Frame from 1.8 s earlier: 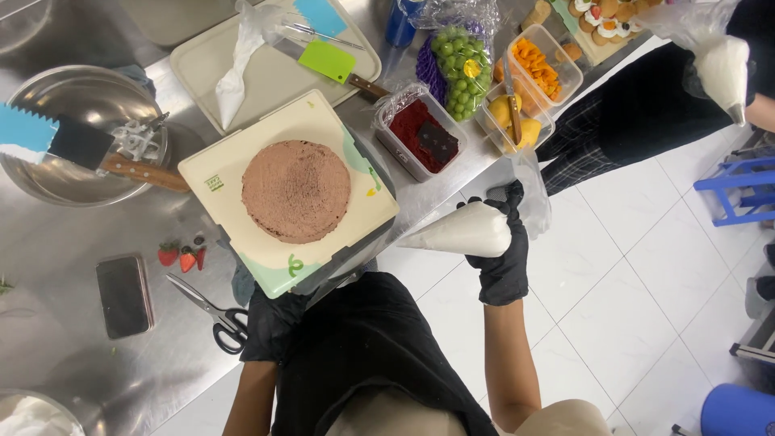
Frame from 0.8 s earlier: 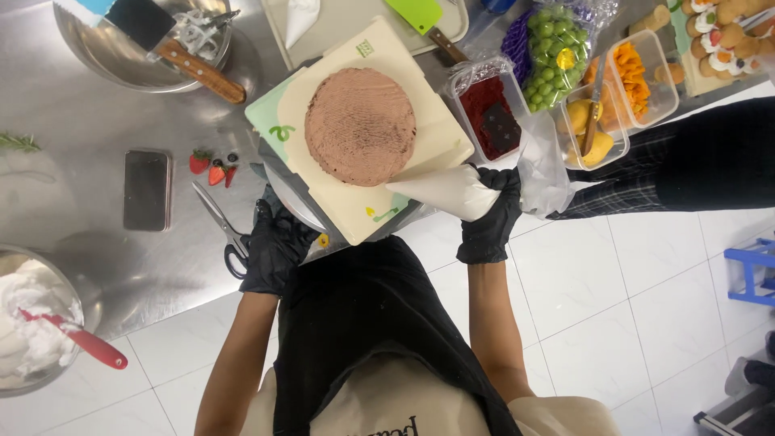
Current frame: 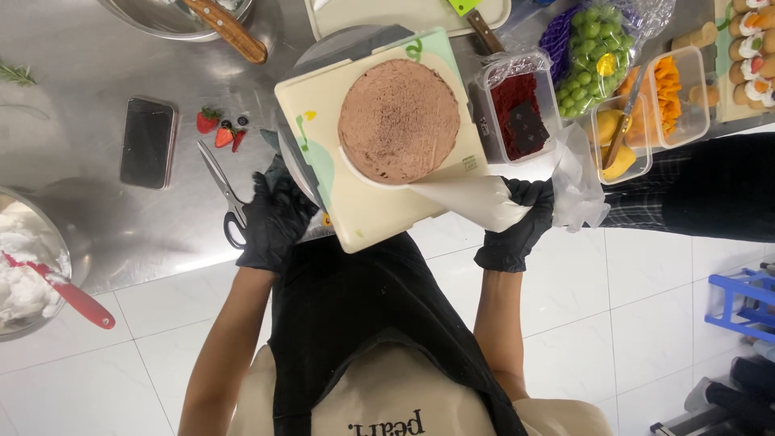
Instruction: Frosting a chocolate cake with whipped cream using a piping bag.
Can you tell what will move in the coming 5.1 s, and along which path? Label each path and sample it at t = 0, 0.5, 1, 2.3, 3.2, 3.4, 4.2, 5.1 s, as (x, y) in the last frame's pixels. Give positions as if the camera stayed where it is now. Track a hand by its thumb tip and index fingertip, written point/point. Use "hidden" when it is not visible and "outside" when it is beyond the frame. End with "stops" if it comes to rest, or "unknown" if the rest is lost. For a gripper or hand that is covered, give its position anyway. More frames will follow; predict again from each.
piping bag of whipped cream: (482, 201) (483, 207) (485, 193) (543, 211) (607, 244) (582, 234) (485, 207) (503, 178)
chocolate cake on square board: (398, 121) (387, 128) (377, 124) (389, 120) (402, 131) (402, 131) (388, 124) (375, 115)
round metal cake turntable: (369, 127) (376, 124) (370, 135) (371, 114) (387, 129) (387, 129) (372, 122) (369, 130)
wooden-handled icing spatula: (212, 15) (212, 15) (212, 15) (212, 15) (169, 35) (154, 37) stops
left hand: (262, 181)/(299, 175) (232, 165)/(279, 151) (225, 168)/(276, 148) (243, 162)/(286, 150) (217, 86)/(235, 86) (225, 130)/(254, 118) (353, 224)/(352, 211) (226, 168)/(273, 149)
right hand: (546, 187)/(529, 201) (539, 189)/(530, 209) (545, 175)/(532, 194) (604, 196)/(583, 204) (606, 245)/(619, 217) (571, 227)/(589, 209) (552, 195)/(521, 201) (562, 165)/(564, 148)

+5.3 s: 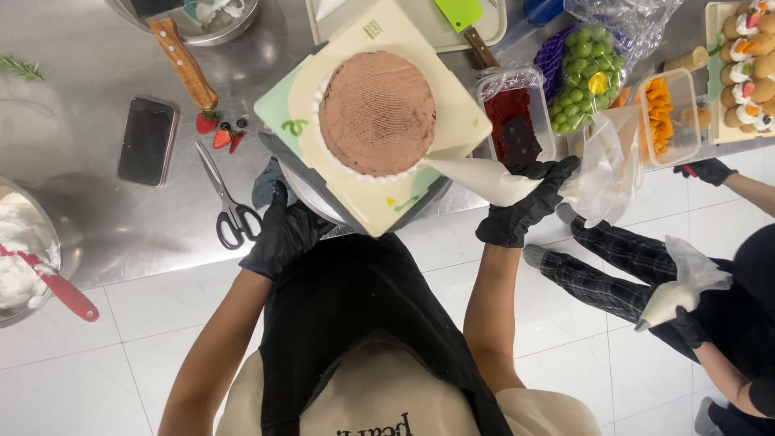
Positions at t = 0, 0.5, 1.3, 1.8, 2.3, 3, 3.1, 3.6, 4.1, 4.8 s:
piping bag of whipped cream: (503, 183) (509, 186) (536, 220) (470, 206) (480, 192) (500, 183) (500, 184) (584, 195) (548, 202) (480, 202)
chocolate cake on square board: (378, 114) (387, 122) (378, 124) (382, 129) (376, 123) (387, 119) (387, 121) (381, 133) stops
left hand: (267, 179)/(315, 174) (269, 178)/(312, 177) (274, 168)/(295, 157) (341, 222)/(353, 208) (239, 165)/(278, 156) (271, 177)/(318, 178) (271, 177)/(317, 178) (245, 161)/(285, 154) (336, 228)/(338, 207) (333, 224)/(335, 207)
right hand: (562, 170)/(562, 153) (577, 173)/(567, 161) (591, 211)/(579, 175) (531, 191)/(504, 204) (551, 181)/(532, 179) (564, 169)/(577, 150) (565, 169)/(578, 150) (644, 193)/(617, 161) (606, 194)/(585, 149) (532, 184)/(523, 169)

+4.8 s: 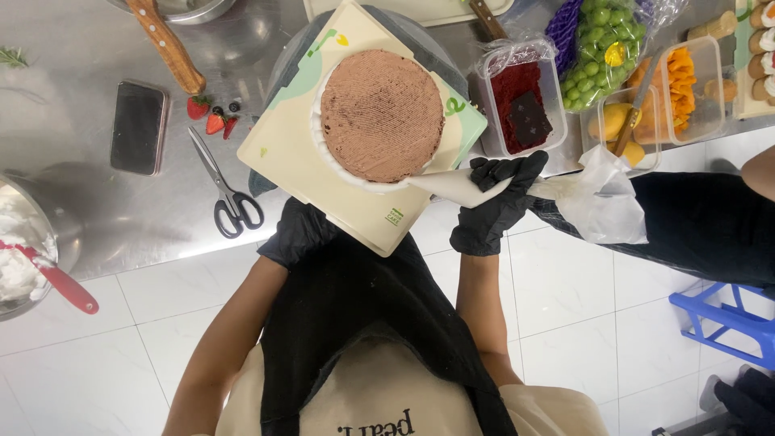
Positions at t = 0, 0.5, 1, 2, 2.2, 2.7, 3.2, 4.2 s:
piping bag of whipped cream: (478, 189) (487, 164) (492, 142) (506, 170) (503, 165) (530, 159) (556, 133) (539, 131)
chocolate cake on square board: (380, 116) (361, 115) (361, 99) (377, 98) (378, 98) (377, 112) (366, 113) (361, 116)
round metal cake turntable: (367, 111) (361, 121) (354, 123) (357, 117) (358, 117) (360, 113) (361, 116) (359, 121)
left hand: (329, 215)/(332, 197) (245, 175)/(275, 167) (220, 163)/(269, 144) (319, 194)/(338, 183) (302, 183)/(327, 177) (257, 181)/(283, 170) (242, 163)/(277, 153) (260, 175)/(290, 169)
right hand: (532, 169)/(524, 153) (549, 149)/(554, 119) (551, 103)/(556, 90) (520, 148)/(490, 156) (528, 141)/(491, 159) (549, 136)/(508, 160) (558, 126)/(533, 128) (522, 122)/(483, 148)

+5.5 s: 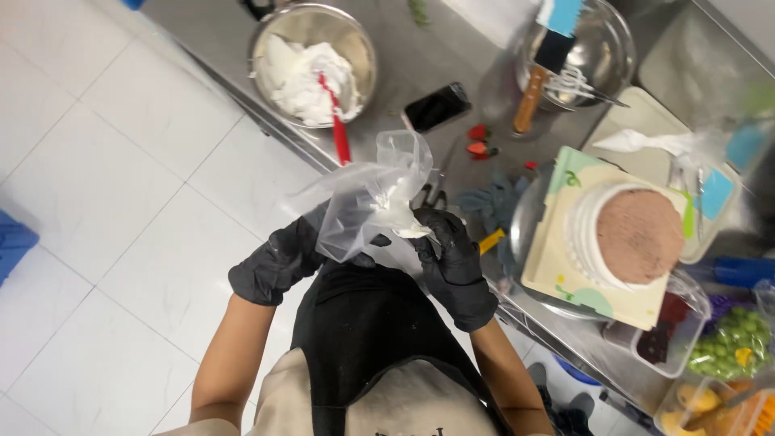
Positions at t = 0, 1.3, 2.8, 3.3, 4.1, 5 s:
piping bag of whipped cream: (378, 206) (217, 169) (264, 126) (250, 105) (242, 126) (251, 104)
red silicone spatula: (338, 127) (338, 127) (369, 116) (353, 149) (310, 148) (365, 144)
left hand: (340, 218)/(362, 204) (94, 118)/(151, 102) (254, 110)/(269, 105) (246, 86)/(259, 77) (234, 122)/(252, 111) (259, 116)/(271, 83)
right hand: (420, 240)/(423, 215) (295, 144)/(274, 146) (375, 130)/(371, 114) (359, 151)/(354, 156) (354, 186)/(349, 160) (367, 145)/(364, 137)

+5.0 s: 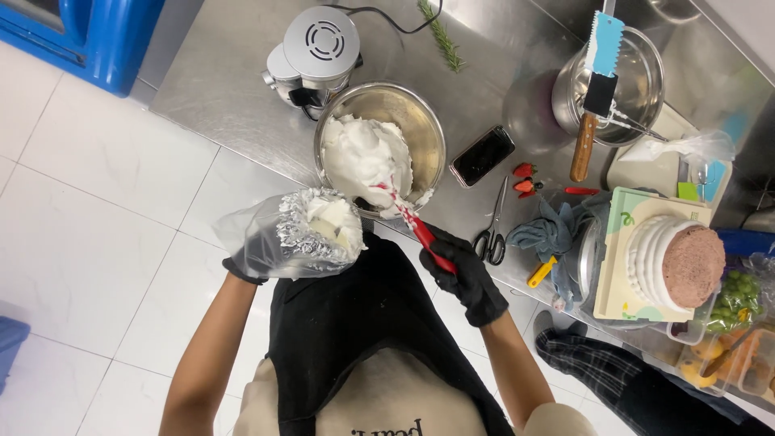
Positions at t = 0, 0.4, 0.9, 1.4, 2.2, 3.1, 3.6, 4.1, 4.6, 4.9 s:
piping bag of whipped cream: (305, 233) (294, 208) (199, 189) (291, 254) (456, 361) (501, 412) (529, 392) (554, 306) (582, 255) (580, 231)
red silicone spatula: (418, 228) (364, 240) (406, 233) (396, 210) stops
left hand: (319, 246)/(317, 200) (302, 213)/(302, 176) (244, 234)/(266, 176) (275, 267)/(316, 224) (398, 328)/(411, 321) (456, 365)/(466, 360) (520, 383)/(529, 368) (565, 325)/(591, 308) (593, 301)/(612, 251) (607, 282)/(616, 209)
right hand: (434, 245)/(421, 228) (408, 310)/(400, 271) (439, 287)/(433, 241) (387, 267)/(376, 259) (511, 410)/(505, 398) outside (577, 401)/(583, 380) (547, 335)/(550, 305) (590, 216)/(579, 192) (589, 206)/(585, 183)

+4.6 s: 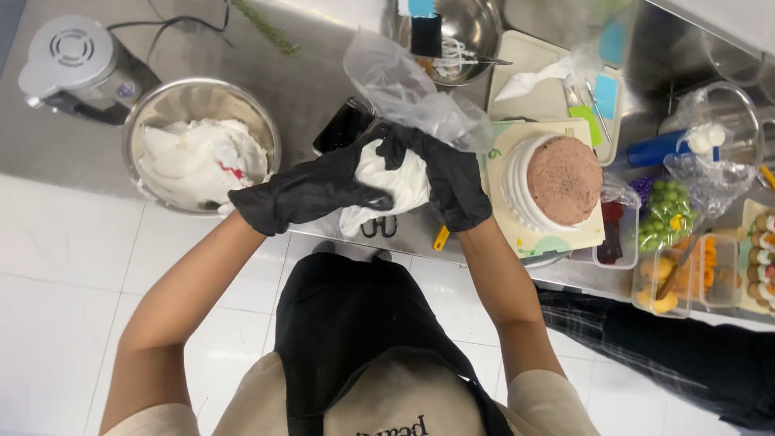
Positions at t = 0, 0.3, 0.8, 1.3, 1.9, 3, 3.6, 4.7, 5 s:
piping bag of whipped cream: (394, 170) (340, 132) (230, 115) (230, 111) (478, 139) (646, 302) (626, 294) (596, 306) (614, 294)
chocolate cake on square board: (558, 182) (558, 182) (558, 182) (558, 182) (558, 182) (533, 191) (531, 198) (517, 204) (522, 200)
round metal cake turntable: (539, 218) (539, 218) (539, 218) (539, 218) (539, 218) (534, 208) (524, 210) (533, 195) (535, 199)
left hand: (384, 200)/(404, 151) (361, 166)/(362, 98) (261, 161)/(232, 85) (256, 153)/(232, 94) (289, 107)/(288, 32) (445, 219)/(459, 224) (443, 219)/(454, 222) (412, 200)/(434, 205) (436, 205)/(440, 204)
right hand: (401, 135)/(388, 117) (353, 110)/(327, 84) (221, 96)/(219, 90) (238, 106)/(233, 84) (535, 139)/(514, 108) (707, 312)/(678, 295) (686, 313)/(653, 305) (672, 332)/(686, 337) (685, 316)/(702, 315)

